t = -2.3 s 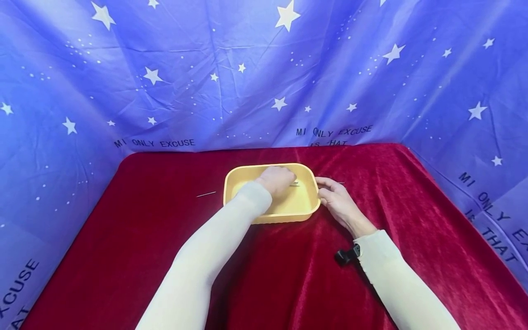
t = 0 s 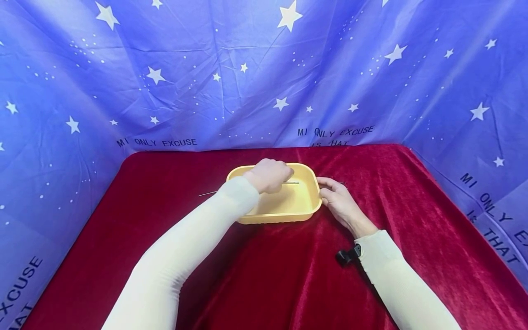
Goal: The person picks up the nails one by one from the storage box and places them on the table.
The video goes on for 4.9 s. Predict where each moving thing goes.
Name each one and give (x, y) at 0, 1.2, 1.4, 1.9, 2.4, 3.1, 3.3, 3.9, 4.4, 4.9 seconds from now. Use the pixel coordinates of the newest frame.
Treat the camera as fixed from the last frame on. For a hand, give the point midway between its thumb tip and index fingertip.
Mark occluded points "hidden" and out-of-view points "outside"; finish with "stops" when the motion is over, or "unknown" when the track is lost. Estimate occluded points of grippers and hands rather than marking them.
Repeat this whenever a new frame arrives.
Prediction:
thin metal nail: (283, 181) (260, 181) (255, 183) (248, 187) (238, 187) (220, 188) (217, 187) (207, 191) (206, 197) (208, 199)
left hand: (287, 180) (258, 181) (254, 182) (246, 186) (235, 187) (221, 189) (217, 190) (206, 195) (206, 201) (207, 203)

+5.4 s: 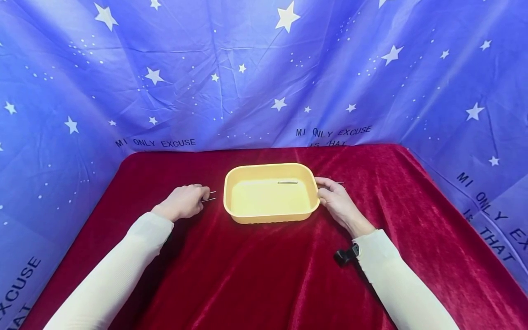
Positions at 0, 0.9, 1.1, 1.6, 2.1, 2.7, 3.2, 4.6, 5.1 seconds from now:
left hand: (206, 203) (207, 203) (207, 203) (207, 196) (212, 187) (230, 177) (245, 171) (276, 173) (283, 175)

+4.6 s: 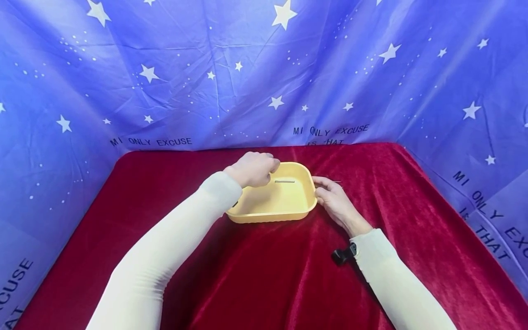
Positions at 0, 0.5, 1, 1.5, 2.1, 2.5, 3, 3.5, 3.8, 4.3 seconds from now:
left hand: (273, 172) (280, 175) (283, 176) (289, 180) (289, 183) (290, 183) (288, 183) (286, 182) (288, 181) (284, 178)

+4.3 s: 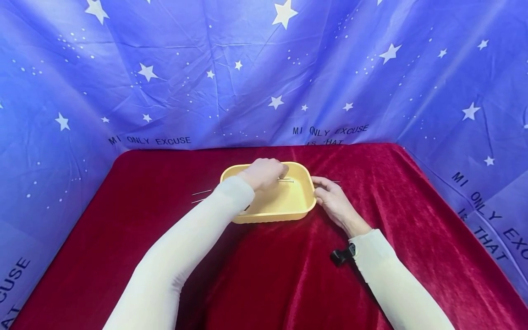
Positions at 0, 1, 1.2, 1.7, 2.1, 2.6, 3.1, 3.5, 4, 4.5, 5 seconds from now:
thin metal nail: (280, 179) (270, 178) (266, 180) (254, 185) (248, 188) (240, 191) (232, 194) (222, 194) (209, 196) (202, 201) (203, 205)
left hand: (283, 178) (269, 176) (266, 178) (254, 183) (245, 187) (239, 191) (229, 194) (220, 196) (207, 199) (203, 204) (204, 208)

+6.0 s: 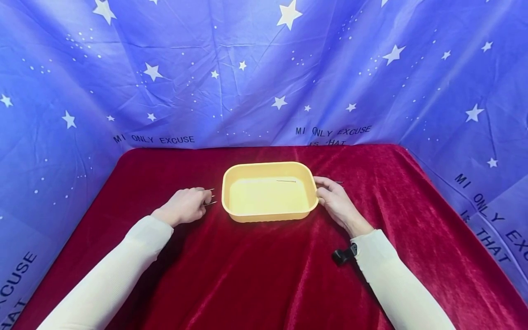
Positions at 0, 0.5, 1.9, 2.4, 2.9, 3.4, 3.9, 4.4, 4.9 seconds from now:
left hand: (208, 207) (208, 206) (233, 181) (248, 177) (260, 177) (271, 176) (280, 175) (289, 177) (297, 179)

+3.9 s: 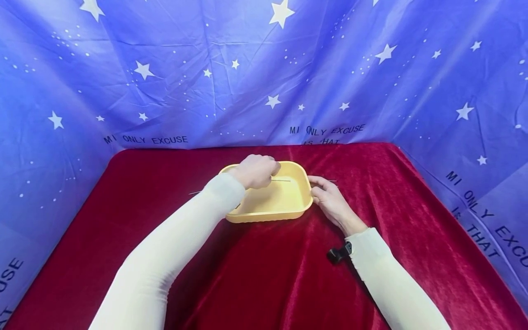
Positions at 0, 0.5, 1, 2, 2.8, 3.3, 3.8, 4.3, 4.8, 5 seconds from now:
thin metal nail: (280, 181) (280, 181) (280, 181) (286, 182) (283, 184) (282, 185) (280, 183) (275, 184) (269, 181) (265, 181)
left hand: (274, 174) (284, 176) (292, 179) (293, 181) (290, 183) (289, 184) (288, 182) (282, 183) (273, 180) (268, 180)

